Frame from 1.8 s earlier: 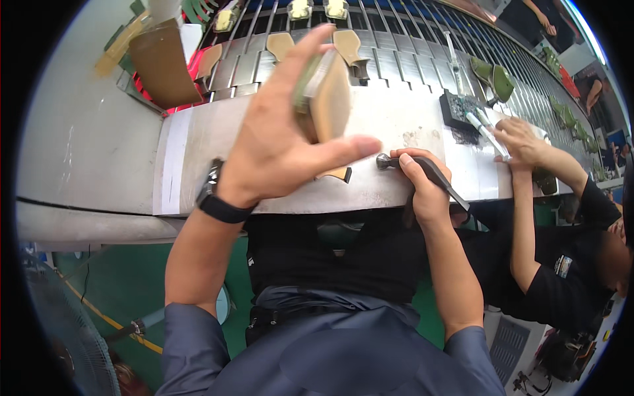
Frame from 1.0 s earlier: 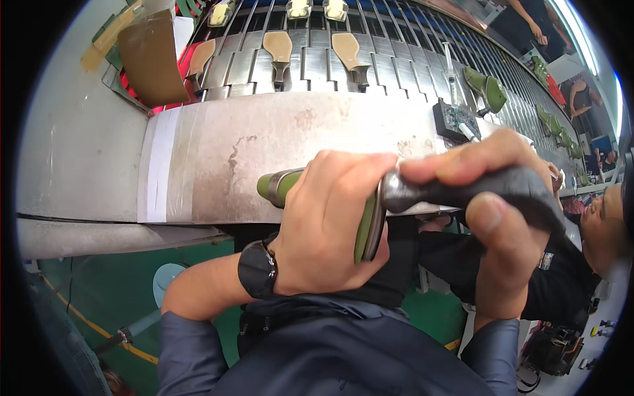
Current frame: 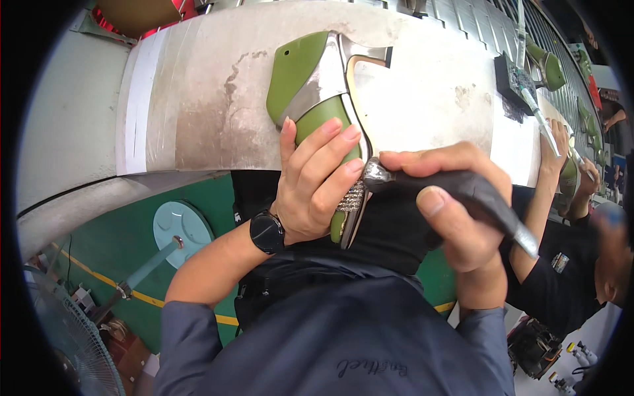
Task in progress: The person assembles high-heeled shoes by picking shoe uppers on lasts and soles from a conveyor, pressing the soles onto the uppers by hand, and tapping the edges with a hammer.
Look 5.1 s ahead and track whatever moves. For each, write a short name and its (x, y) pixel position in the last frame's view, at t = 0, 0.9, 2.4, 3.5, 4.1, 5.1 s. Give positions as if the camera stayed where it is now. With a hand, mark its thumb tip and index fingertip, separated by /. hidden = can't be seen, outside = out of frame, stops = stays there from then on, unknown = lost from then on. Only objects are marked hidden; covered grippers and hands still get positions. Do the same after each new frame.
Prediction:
dark cobbler's hammer: (456, 188) (465, 164) (463, 170) (441, 110) stops
green high-heeled shoe on last: (319, 119) (326, 116) (328, 117) (324, 103) outside (493, 6)
left hand: (360, 178)/(356, 162) (354, 179)/(355, 166) (357, 176)/(358, 162) (223, 97)/(234, 62) (312, 118)/(306, 96) outside
right hand: (417, 193)/(411, 162) (424, 165)/(412, 144) (428, 168)/(416, 145) (462, 142)/(379, 90) (490, 2)/(499, 3) (461, 13)/(461, 1)

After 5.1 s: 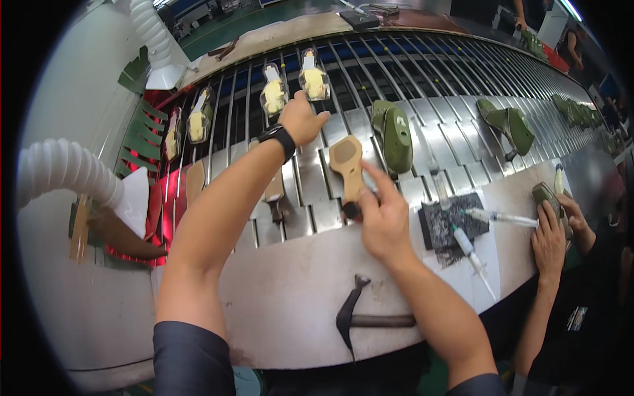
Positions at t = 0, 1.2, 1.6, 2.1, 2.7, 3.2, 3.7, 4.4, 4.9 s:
silver-strapped shoe upper on green last: (314, 77) (200, 315) (201, 312) (196, 315) (199, 313) (197, 311) (192, 316) (177, 378) (177, 378)
tan sole with heel: (348, 170) (295, 275) (276, 288) (276, 288) (276, 288) (276, 288) (276, 288) (276, 276) (278, 286)
clear plastic syringe: (436, 176) (436, 176) (415, 147) (468, 138) (441, 277) (439, 278) (422, 271) stops
left hand: (328, 112)/(302, 91) (214, 335)/(178, 323) (209, 329)/(185, 321) (204, 332)/(182, 323) (203, 330)/(182, 321) (204, 328)/(182, 318) (206, 332)/(184, 323) (180, 322)/(133, 275) (103, 141)/(91, 87)
right hand: (361, 187)/(361, 163) (286, 324)/(285, 297) (406, 163)/(425, 151) (441, 157)/(449, 146) (437, 269)/(444, 255) (428, 302)/(443, 285) (288, 329)/(285, 305) (261, 307)/(276, 313) (263, 317)/(278, 320)

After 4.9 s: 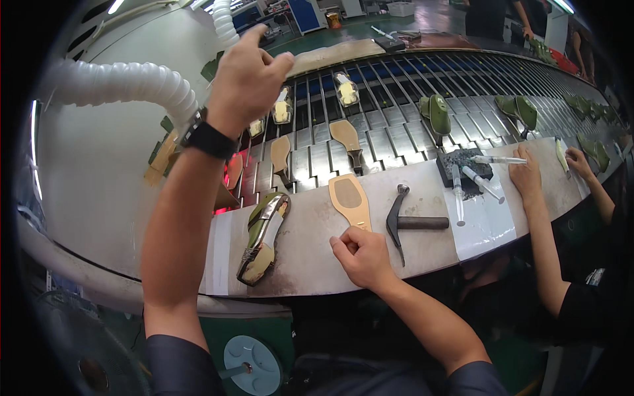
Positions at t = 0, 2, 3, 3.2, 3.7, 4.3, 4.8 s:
silver-strapped shoe upper on green last: (263, 238) (216, 232) (277, 248) (281, 246) (261, 248) (292, 234) (282, 229)
tan sole with heel: (351, 206) (386, 295) (325, 201) (320, 202) (310, 209) (335, 185) (311, 281)
left hand: (287, 54)/(264, 34) (208, 212)/(201, 191) (254, 219)/(263, 189) (257, 214)/(265, 187) (237, 218)/(250, 188) (248, 195)/(275, 167) (247, 229)/(274, 201)
right hand: (335, 232)/(345, 242) (385, 311)/(381, 306) (298, 237)/(305, 217) (301, 221)/(301, 211) (292, 231)/(284, 214) (307, 203)/(306, 187) (300, 300)/(292, 289)

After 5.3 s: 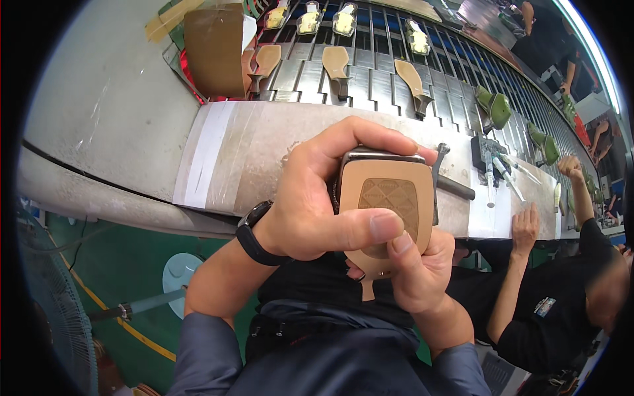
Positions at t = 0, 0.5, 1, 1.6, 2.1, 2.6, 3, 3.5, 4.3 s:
silver-strapped shoe upper on green last: (376, 158) (383, 159) (383, 160) (386, 164) (374, 182) (379, 199) (367, 202) (347, 210) (334, 192)
tan sole with heel: (386, 216) (387, 215) (387, 214) (392, 222) (421, 182) (418, 206) (380, 240) (329, 236) (304, 208)
left hand: (398, 221)/(404, 137) (403, 226)/(406, 141) (399, 222)/(405, 143) (354, 142)/(411, 145) (390, 96)/(424, 96) (402, 156)/(423, 124) (369, 195)/(375, 184) (333, 169)/(310, 163) (315, 187)/(283, 143)
right hand: (397, 225)/(360, 228) (395, 226)/(360, 226) (394, 229)/(358, 228) (400, 228)/(363, 234) (437, 165)/(398, 167) (439, 195)/(396, 207) (382, 247)/(360, 265) (336, 258)/(345, 262) (338, 226)/(356, 228)

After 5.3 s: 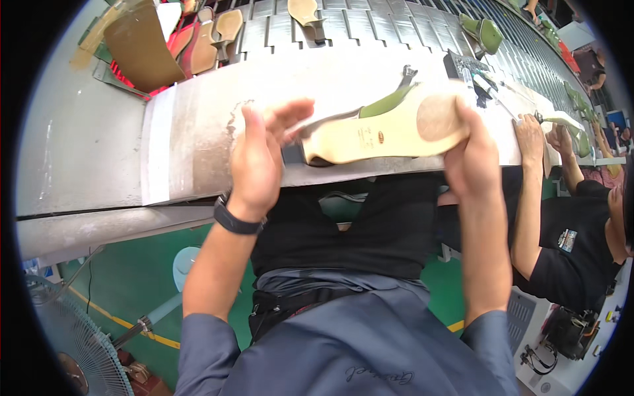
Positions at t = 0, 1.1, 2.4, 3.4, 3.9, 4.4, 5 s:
silver-strapped shoe upper on green last: (381, 114) (295, 150) (309, 147) (323, 138) (327, 140) (333, 147) (337, 143)
tan sole with heel: (381, 135) (309, 176) (308, 176) (349, 146) (351, 144) (358, 145) (361, 140)
left hand: (237, 99)/(300, 95) (214, 101)/(318, 97) (265, 119)/(288, 88) (326, 41)/(337, 67) (318, 36)/(341, 55) (333, 39)/(336, 67) (336, 40)/(339, 61)
right hand: (457, 100)/(432, 92) (333, 147)/(318, 120) (323, 113)/(328, 112) (327, 88)/(357, 73) (338, 127)/(362, 123) (340, 119)/(346, 106) (339, 142)/(348, 102)

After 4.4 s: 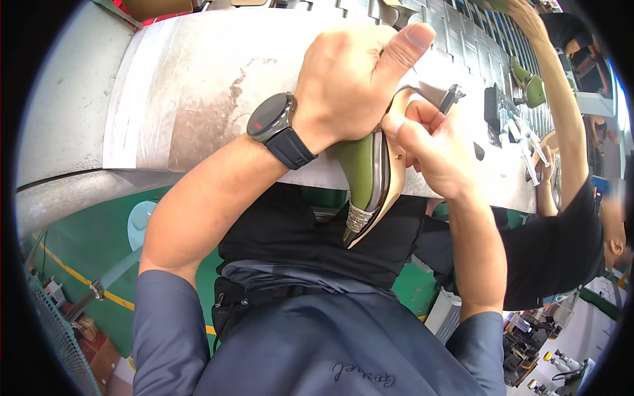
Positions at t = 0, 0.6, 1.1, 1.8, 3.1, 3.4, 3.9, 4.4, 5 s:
dark cobbler's hammer: (477, 149) (477, 149) (477, 149) (477, 149) (477, 149) (477, 149) (460, 145) (498, 150) (487, 138)
silver-strapped shoe upper on green last: (365, 153) (368, 148) (338, 133) (334, 121) (354, 118) (356, 110) (374, 118) (380, 114) (386, 122)
tan sole with heel: (395, 161) (397, 156) (361, 150) (332, 158) (357, 147) (345, 145) (395, 133) (399, 127) (404, 130)
left hand: (432, 36)/(396, 60) (424, 36)/(398, 53) (321, 170)/(292, 101) (315, 160)/(296, 128) (318, 145)/(342, 75) (323, 144)/(344, 75) (373, 146)/(400, 63) (379, 145)/(412, 72) (370, 153)/(421, 75)
right hand: (382, 123)/(386, 106) (377, 154)/(387, 102) (372, 158)/(394, 97) (358, 153)/(371, 135) (375, 143)/(391, 76) (361, 132)/(376, 68) (454, 138)/(453, 112) (464, 129)/(449, 114) (458, 142)/(455, 118)

